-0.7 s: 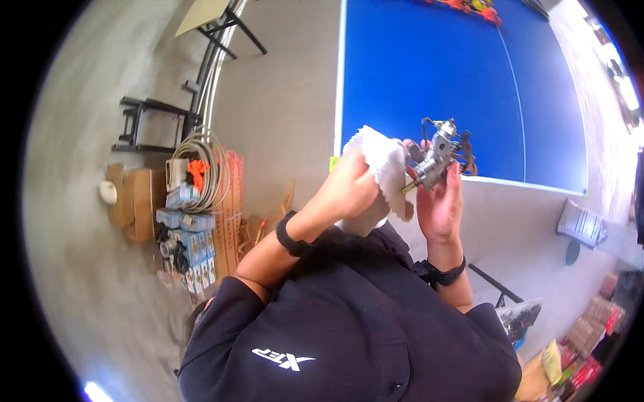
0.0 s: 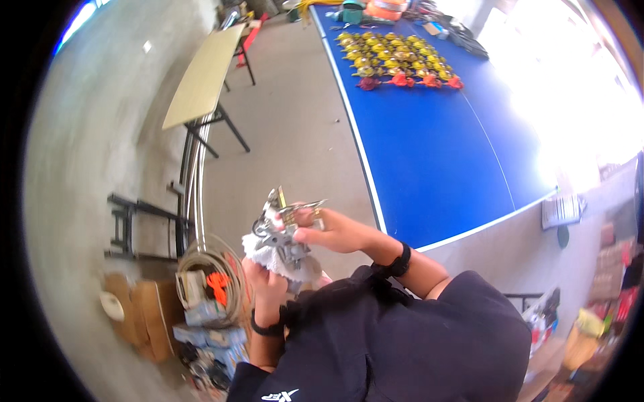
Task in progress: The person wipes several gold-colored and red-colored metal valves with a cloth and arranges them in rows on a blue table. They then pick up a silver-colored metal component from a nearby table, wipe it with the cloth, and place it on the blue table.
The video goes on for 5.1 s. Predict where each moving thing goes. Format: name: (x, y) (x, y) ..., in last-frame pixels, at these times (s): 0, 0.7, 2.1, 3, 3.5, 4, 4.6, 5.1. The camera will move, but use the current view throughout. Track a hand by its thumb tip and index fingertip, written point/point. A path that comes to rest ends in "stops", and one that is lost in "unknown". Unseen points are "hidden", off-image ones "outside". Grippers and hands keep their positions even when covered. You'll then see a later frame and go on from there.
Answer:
white cloth: (282, 261) (266, 147) (303, 73) (334, 62) (335, 53) (375, 51) (382, 72) (362, 192)
silver metal valve assembly: (285, 225) (299, 110) (380, 120) (453, 103) (462, 100) stops
left hand: (276, 250)/(273, 236) (256, 135)/(256, 125) (309, 64)/(311, 71) (347, 61)/(344, 68) (354, 62)/(352, 67) (380, 55)/(386, 60) (362, 81)/(372, 78) (385, 199)/(375, 204)
right hand: (296, 235)/(284, 226) (317, 115)/(287, 118) (380, 131)/(372, 136) (450, 112)/(447, 116) (460, 110)/(458, 116) (350, 132)/(348, 138) (363, 88)/(371, 98) (347, 207)/(354, 211)

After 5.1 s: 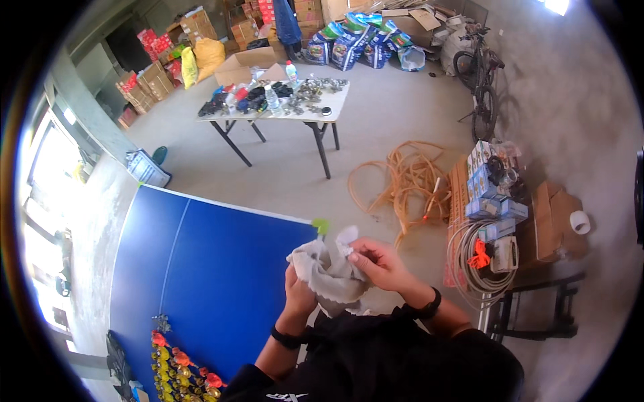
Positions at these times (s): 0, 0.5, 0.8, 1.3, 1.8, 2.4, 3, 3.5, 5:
white cloth: (328, 271) (381, 143) (351, 108) (303, 129) (284, 150) (299, 141) (304, 100) (254, 127) (347, 197)
silver metal valve assembly: (337, 84) (337, 84) (337, 84) (337, 84) (337, 84) (339, 88) (307, 68) (253, 94) (314, 156)
left hand: (310, 256)/(321, 256) (375, 163)/(385, 156) (358, 116)/(367, 112) (290, 130)/(282, 129) (286, 148)/(274, 154) (303, 137)/(292, 145) (315, 88)/(305, 84) (249, 109)/(239, 115) (335, 187)/(318, 201)
right hand: (350, 259)/(344, 256) (347, 149)/(351, 126) (360, 106)/(359, 95) (290, 128)/(281, 123) (330, 97)/(330, 101) (343, 93)/(344, 97) (316, 88)/(317, 85) (279, 133)/(264, 116) (338, 171)/(321, 179)

